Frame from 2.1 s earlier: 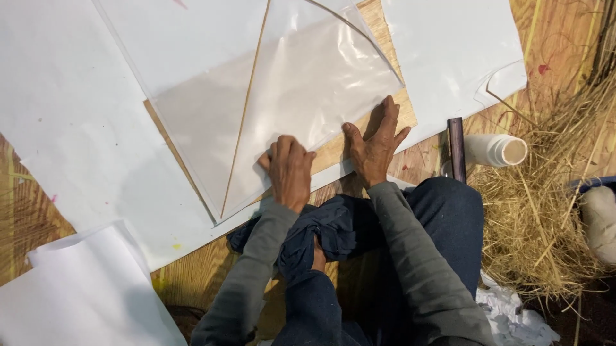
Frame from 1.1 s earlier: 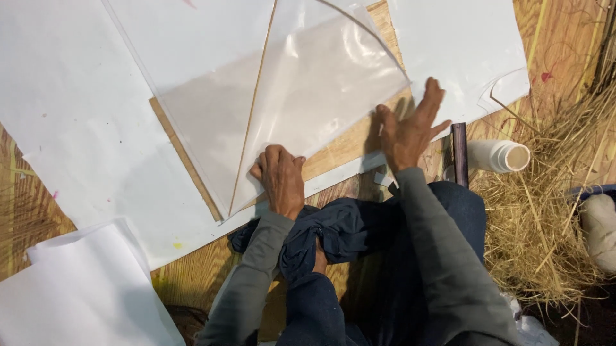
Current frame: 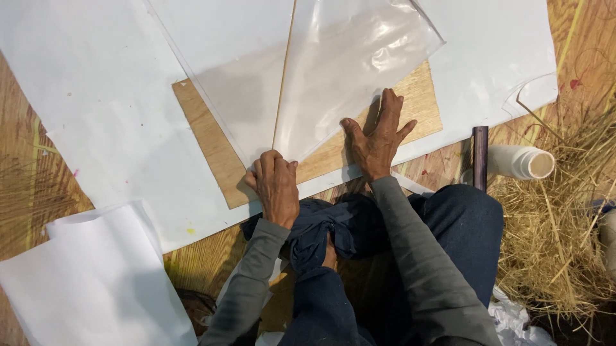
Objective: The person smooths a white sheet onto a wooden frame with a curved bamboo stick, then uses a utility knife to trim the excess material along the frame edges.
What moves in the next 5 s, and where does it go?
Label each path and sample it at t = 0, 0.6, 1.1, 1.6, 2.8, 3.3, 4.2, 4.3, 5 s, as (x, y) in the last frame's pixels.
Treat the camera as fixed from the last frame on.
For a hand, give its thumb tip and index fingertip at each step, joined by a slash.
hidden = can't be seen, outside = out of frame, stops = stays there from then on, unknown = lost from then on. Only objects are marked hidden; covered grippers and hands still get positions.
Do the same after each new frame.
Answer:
translucent white kite with bamboo frame: (291, 53) (290, 52) (290, 64) (288, 81) (286, 88) (285, 86) stops
left hand: (295, 160)/(289, 174) (293, 158)/(287, 170) (295, 175)/(282, 179) (269, 180)/(266, 183) (256, 180)/(257, 183) (255, 181)/(258, 186) (256, 184)/(258, 189) (261, 187)/(260, 188) (254, 187)/(256, 184)
right hand: (343, 117)/(386, 90) (302, 151)/(344, 114) (347, 112)/(401, 85) (346, 111)/(394, 88) (301, 153)/(336, 130) (275, 167)/(313, 140) (317, 130)/(378, 98) (337, 121)/(396, 88) (412, 76)/(448, 61)

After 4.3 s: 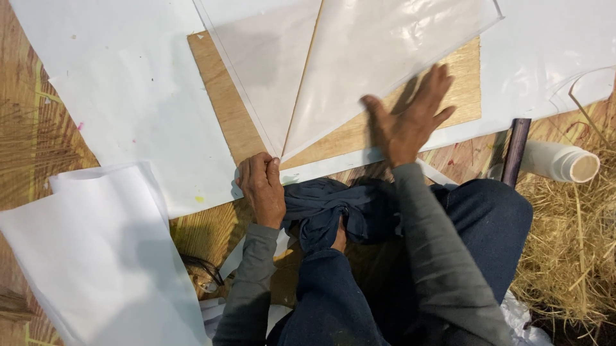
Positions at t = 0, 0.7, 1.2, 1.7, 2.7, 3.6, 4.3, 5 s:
translucent white kite with bamboo frame: (314, 50) (317, 48) (316, 32) (304, 49) (301, 43) (311, 43) stops
left hand: (276, 162)/(274, 163) (269, 161)/(271, 158) (279, 154)/(275, 141) (316, 158)/(307, 140) (382, 157)/(374, 112) (359, 135)/(366, 121) (375, 132)/(393, 119) (364, 139)/(389, 124)
right hand: (367, 98)/(440, 66) (459, 54)/(504, 40) (489, 30)/(507, 13) (439, 86)/(482, 63) (465, 58)/(539, 39) (551, 126)/(581, 109) (540, 172)/(561, 170) (565, 150)/(583, 149)

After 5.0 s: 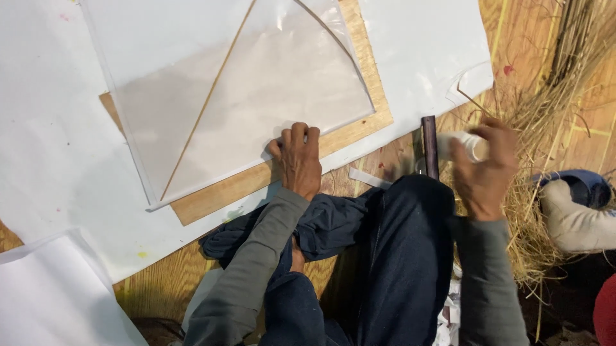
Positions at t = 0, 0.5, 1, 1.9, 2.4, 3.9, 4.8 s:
translucent white kite with bamboo frame: (225, 85) (227, 94) (229, 97) (231, 97) (230, 97) (230, 97) (241, 105)
left hand: (297, 157)/(315, 140) (307, 148)/(317, 149) (306, 145)/(318, 148) (308, 146)/(318, 147) (308, 144)/(318, 147) (316, 139)/(312, 148) (325, 149)/(323, 158)
right hand: (456, 136)/(468, 132) (375, 128)/(370, 95) (389, 127)/(380, 107) (376, 132)/(362, 122) (383, 141)/(375, 116) (391, 141)/(399, 112) (379, 153)/(384, 121)

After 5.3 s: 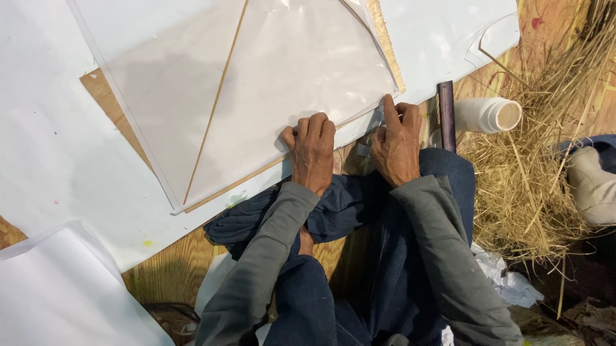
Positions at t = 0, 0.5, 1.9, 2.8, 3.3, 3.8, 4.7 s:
left hand: (331, 129)/(330, 135) (329, 129)/(332, 137) (283, 164)/(284, 148) (282, 161)/(282, 157) stops
right hand: (384, 132)/(388, 97) (369, 140)/(366, 107) (467, 119)/(496, 125) (330, 159)/(319, 138) (334, 159)/(319, 137) (354, 155)/(347, 129) (323, 169)/(305, 147)

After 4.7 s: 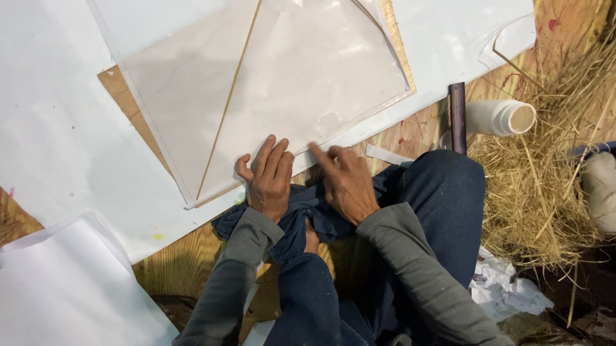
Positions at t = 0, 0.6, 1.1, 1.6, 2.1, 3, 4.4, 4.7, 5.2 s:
left hand: (291, 159)/(291, 156) (289, 159)/(290, 156) (290, 159)/(291, 157) (286, 165)/(285, 153) (269, 165)/(269, 165) (271, 164)/(270, 168) (260, 173)/(262, 170) stops
right hand: (332, 169)/(315, 146) (397, 129)/(415, 90) (331, 175)/(319, 139) (493, 127)/(518, 118) (477, 131)/(507, 127) (477, 131)/(510, 118) (318, 169)/(310, 140) (306, 183)/(291, 159) (332, 168)/(322, 142)

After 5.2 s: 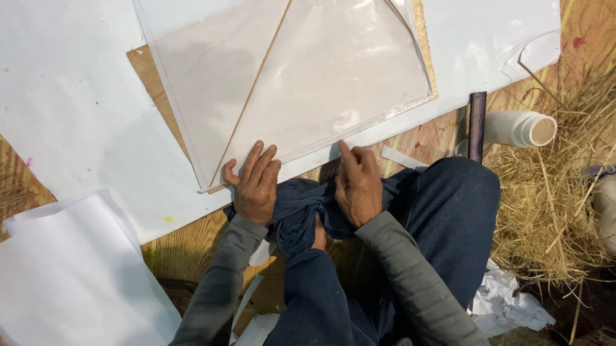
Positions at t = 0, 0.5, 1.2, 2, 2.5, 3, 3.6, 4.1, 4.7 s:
left hand: (278, 164)/(279, 162) (277, 164)/(279, 161) (278, 164)/(276, 164) (278, 164)/(274, 165) (278, 165)/(274, 166) (274, 167)/(271, 166) (248, 178)/(243, 173) (247, 178)/(242, 173) (235, 187)/(231, 182)
right hand: (349, 167)/(342, 140) (346, 161)/(344, 133) (299, 176)/(300, 149) (328, 172)/(341, 141) (338, 163)/(351, 134) (293, 182)/(298, 152) (263, 200)/(259, 169) (279, 192)/(285, 161) (513, 142)/(540, 139)

